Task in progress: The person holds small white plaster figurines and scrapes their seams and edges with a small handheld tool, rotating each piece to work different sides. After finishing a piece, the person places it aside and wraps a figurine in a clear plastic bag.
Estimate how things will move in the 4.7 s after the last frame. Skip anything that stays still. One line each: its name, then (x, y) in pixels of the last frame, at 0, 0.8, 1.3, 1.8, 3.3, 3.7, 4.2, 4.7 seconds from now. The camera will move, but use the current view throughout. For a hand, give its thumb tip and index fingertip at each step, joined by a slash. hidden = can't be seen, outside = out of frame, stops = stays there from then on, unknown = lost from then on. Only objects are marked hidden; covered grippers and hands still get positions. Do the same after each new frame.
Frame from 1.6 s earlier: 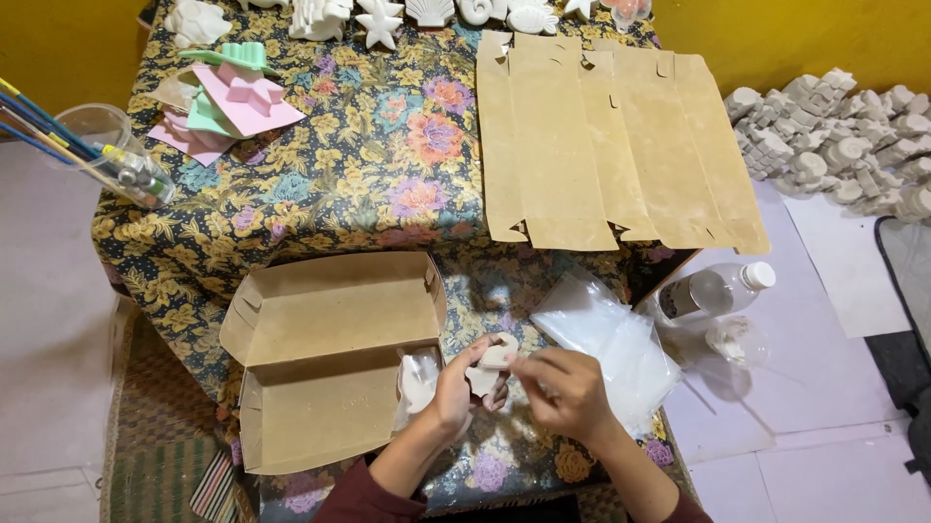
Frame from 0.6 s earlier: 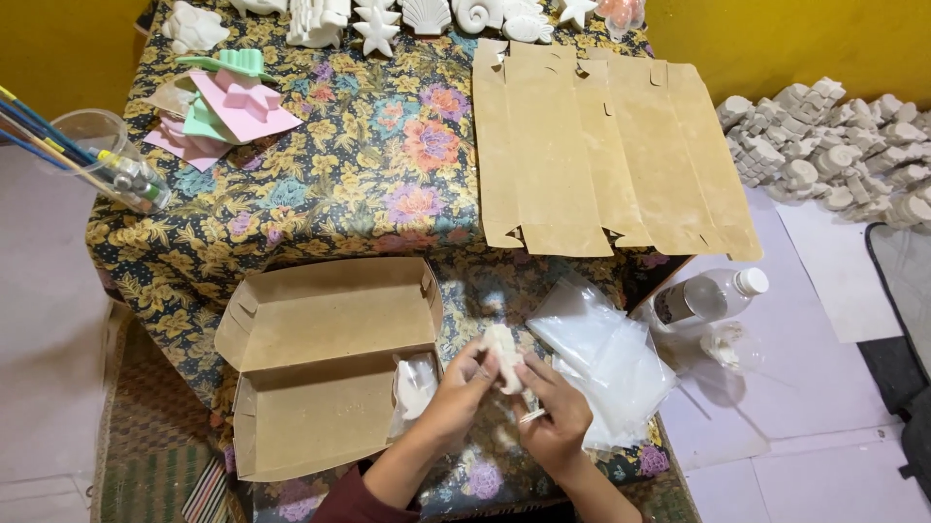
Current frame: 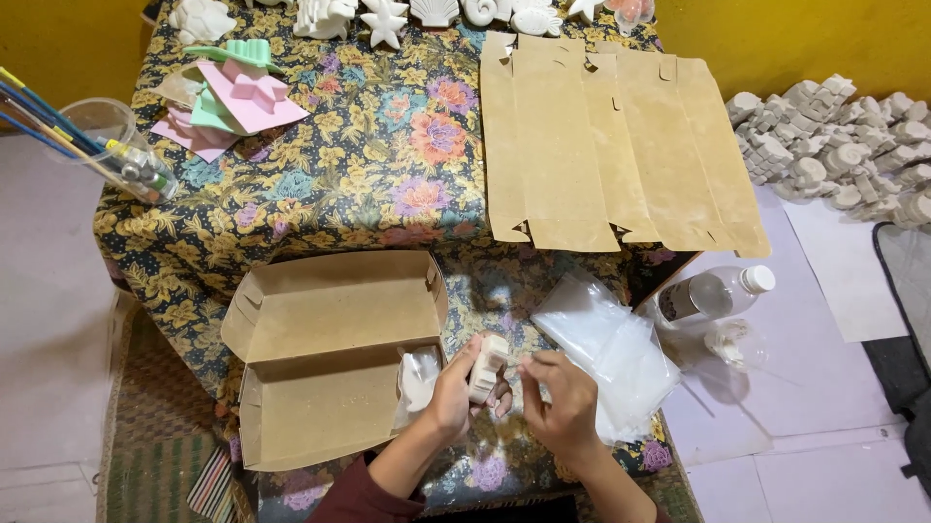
white plaster figurine: (487, 368) (494, 375) (497, 380) (490, 370) (491, 377) (491, 385) (507, 370) (494, 344)
small flat scraping tool: (514, 366) (526, 365) (526, 359) (501, 377) (522, 356) (523, 369) (530, 382) (538, 352)
left hand: (479, 339)/(505, 354) (490, 345)/(516, 364) (494, 351)/(520, 366) (478, 341)/(504, 344) (488, 344)/(510, 352) (493, 357)/(513, 375) (492, 350)/(517, 350) (487, 344)/(495, 342)
right hand: (521, 368)/(528, 372) (529, 372)/(534, 373) (534, 371)/(539, 372) (511, 389)/(511, 380) (529, 370)/(533, 363) (532, 377)/(531, 369) (526, 385)/(524, 357) (552, 363)/(553, 349)

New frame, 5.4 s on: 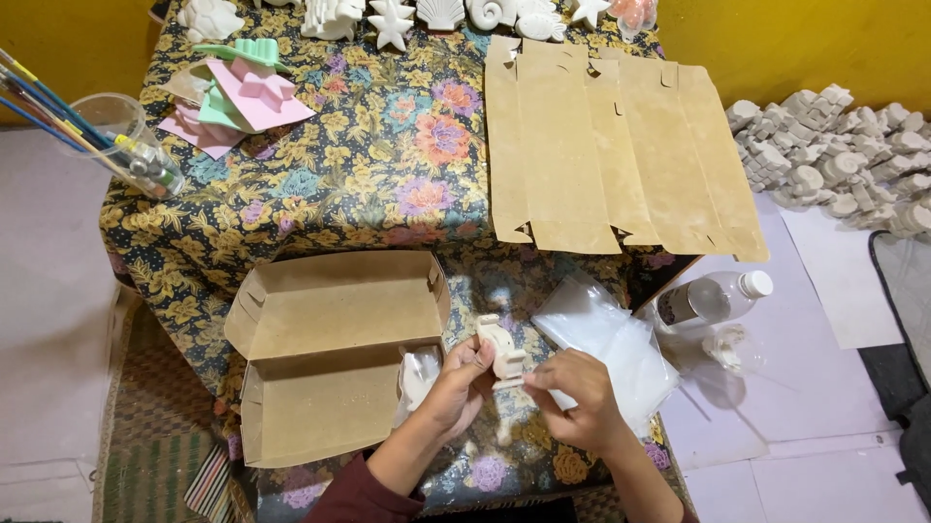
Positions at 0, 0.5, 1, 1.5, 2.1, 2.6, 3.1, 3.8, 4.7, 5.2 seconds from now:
white plaster figurine: (500, 347) (510, 357) (512, 360) (504, 354) (508, 361) (502, 364) (509, 364) (483, 359) (485, 368) (494, 385)
small flat scraping tool: (515, 382) (519, 375) (525, 372) (521, 337) (529, 348) (535, 338) (538, 349) (494, 390) (499, 372) (519, 362)
left hand: (492, 347)/(501, 340) (501, 353)/(505, 370) (501, 354)/(517, 360) (491, 341)/(517, 342) (495, 348)/(517, 344) (495, 344)/(517, 364) (502, 349)/(522, 360) (470, 325)/(496, 347) (471, 334)/(510, 361) (486, 343)/(516, 375)
right hand: (532, 383)/(524, 387) (534, 382)/(525, 373) (537, 373)/(536, 376) (539, 353)/(531, 340) (543, 356)/(539, 352) (540, 343)/(542, 340) (514, 362)/(517, 343) (504, 392)/(503, 389) (507, 375)/(509, 378) (532, 368)/(527, 360)

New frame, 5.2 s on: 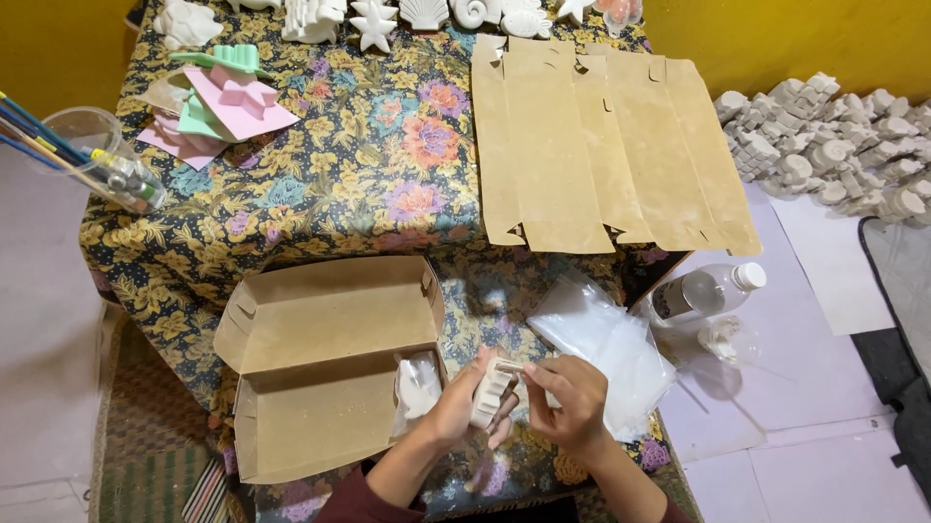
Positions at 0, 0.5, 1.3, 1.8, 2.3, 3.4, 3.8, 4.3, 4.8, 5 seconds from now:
white plaster figurine: (492, 392) (493, 393) (495, 373) (499, 373) (506, 381) (497, 359) stops
small flat scraping tool: (516, 368) (521, 350) (521, 382) (526, 372) (521, 367) (498, 378) (500, 380) (516, 361) (495, 377) (510, 357)
left hand: (483, 350)/(513, 381) (488, 351)/(524, 376) (482, 351)/(499, 369) (489, 347)/(501, 371) (497, 355)/(509, 380) (479, 343)/(506, 354) (472, 343)/(504, 343) (477, 341)/(501, 333) (480, 343)/(499, 344) (479, 339)/(500, 345)
right hand: (530, 373)/(524, 366) (533, 361)/(529, 361) (534, 385)/(531, 375) (533, 374)/(531, 374) (526, 370)/(523, 361) (512, 386)/(514, 379) (519, 384)/(509, 382) (534, 378)/(523, 362) (517, 379)/(507, 383) (522, 370)/(520, 366)

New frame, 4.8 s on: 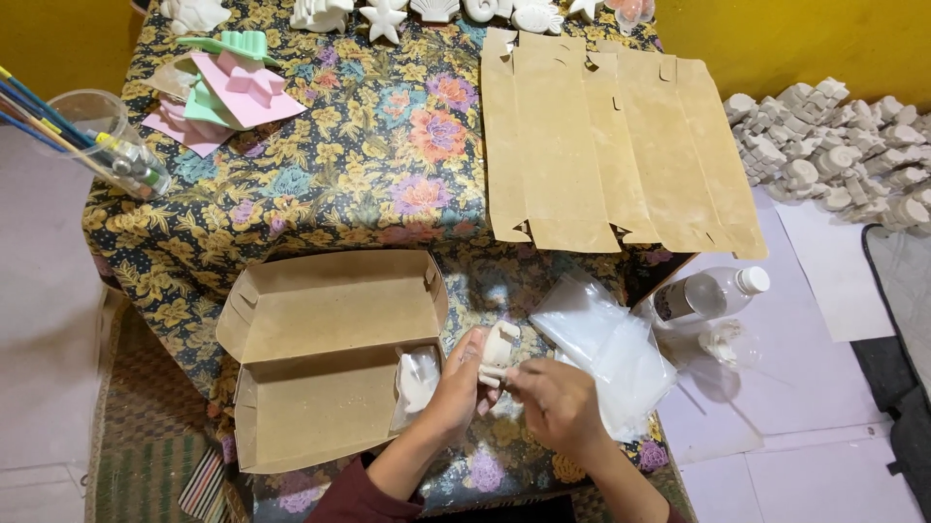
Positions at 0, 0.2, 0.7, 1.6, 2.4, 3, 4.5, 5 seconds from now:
white plaster figurine: (498, 353) (497, 352) (503, 357) (493, 362) (495, 365) (480, 376) (487, 371) (485, 370)
small flat scraping tool: (498, 373) (514, 354) (514, 339) (529, 352) (535, 359) (487, 409) (507, 379) (489, 380)
left hand: (484, 338)/(502, 340) (483, 335)/(503, 341) (492, 341)/(508, 342) (484, 334)/(500, 342) (475, 333)/(500, 344) (447, 330)/(490, 359) (463, 329)/(509, 357) (461, 331)/(500, 366)
right hand: (520, 375)/(510, 379) (525, 367)/(523, 363) (521, 362)/(525, 346) (539, 362)/(540, 359) (509, 374)/(511, 345) (498, 407)/(493, 399) (520, 385)/(521, 379) (499, 384)/(502, 378)

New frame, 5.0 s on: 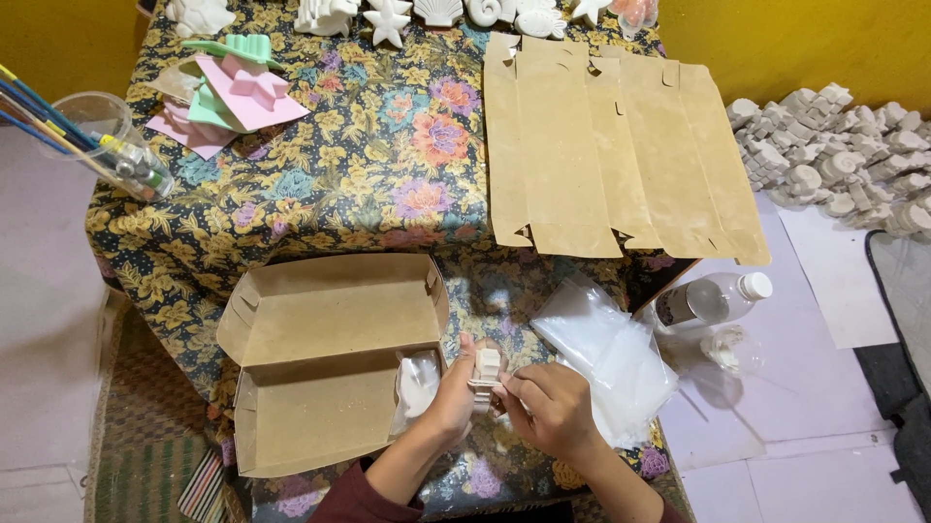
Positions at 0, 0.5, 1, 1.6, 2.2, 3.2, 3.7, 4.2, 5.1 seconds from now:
small flat scraping tool: (490, 384) (512, 347) (513, 342) (521, 430) (512, 378) (494, 402) (496, 383) (500, 391) (505, 354)
left hand: (462, 334)/(501, 370) (471, 334)/(512, 362) (478, 336)/(520, 355) (467, 328)/(507, 351) (481, 327)/(485, 353) (440, 326)/(496, 341) (459, 332)/(496, 370) (460, 336)/(505, 369) (477, 336)/(510, 378)
right hand: (500, 387)/(503, 382) (521, 356)/(525, 353) (513, 351)/(514, 339) (494, 389)/(497, 378) (513, 387)/(511, 377) (482, 404)/(482, 385) (516, 385)/(515, 386) (513, 393)/(523, 400) (522, 365)/(522, 361)

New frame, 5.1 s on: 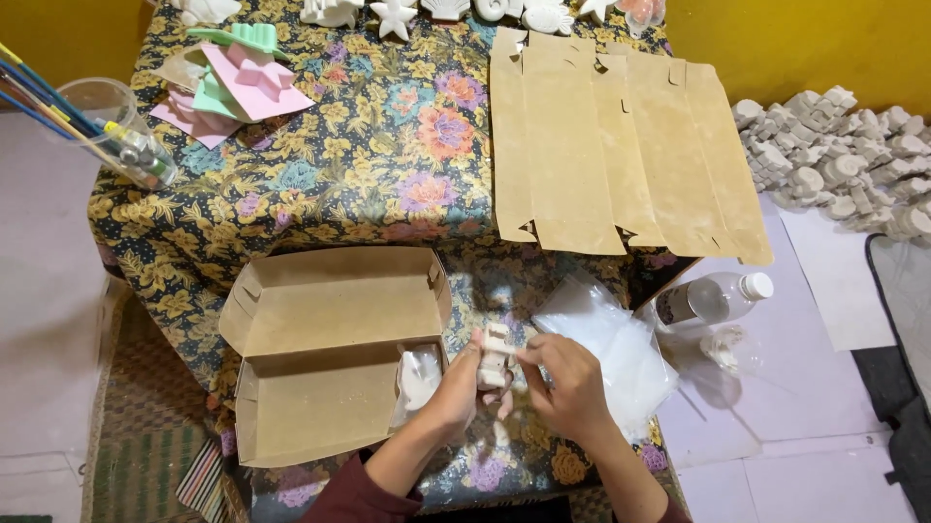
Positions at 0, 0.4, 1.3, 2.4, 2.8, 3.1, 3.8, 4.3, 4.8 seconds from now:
white plaster figurine: (495, 356) (495, 359) (491, 362) (479, 366) (482, 381) (486, 388) (508, 351) (509, 348) (517, 353)
small flat scraping tool: (506, 349) (505, 338) (519, 343) (495, 401) (493, 375) (495, 378) (536, 380) (531, 340) (537, 337)
left hand: (479, 331)/(511, 373) (481, 332)/(509, 368) (480, 331)/(499, 337) (458, 319)/(496, 358) (461, 324)/(492, 358) (475, 327)/(498, 365) (485, 335)/(510, 330) (500, 342)/(523, 347) (508, 347)/(530, 356)
right hand: (523, 360)/(524, 356) (525, 354)/(524, 348) (536, 356)/(540, 353) (482, 420)/(480, 383) (500, 380)/(509, 378) (503, 379)/(503, 367) (501, 383)/(520, 325) (551, 352)/(544, 339) (552, 351)/(550, 346)

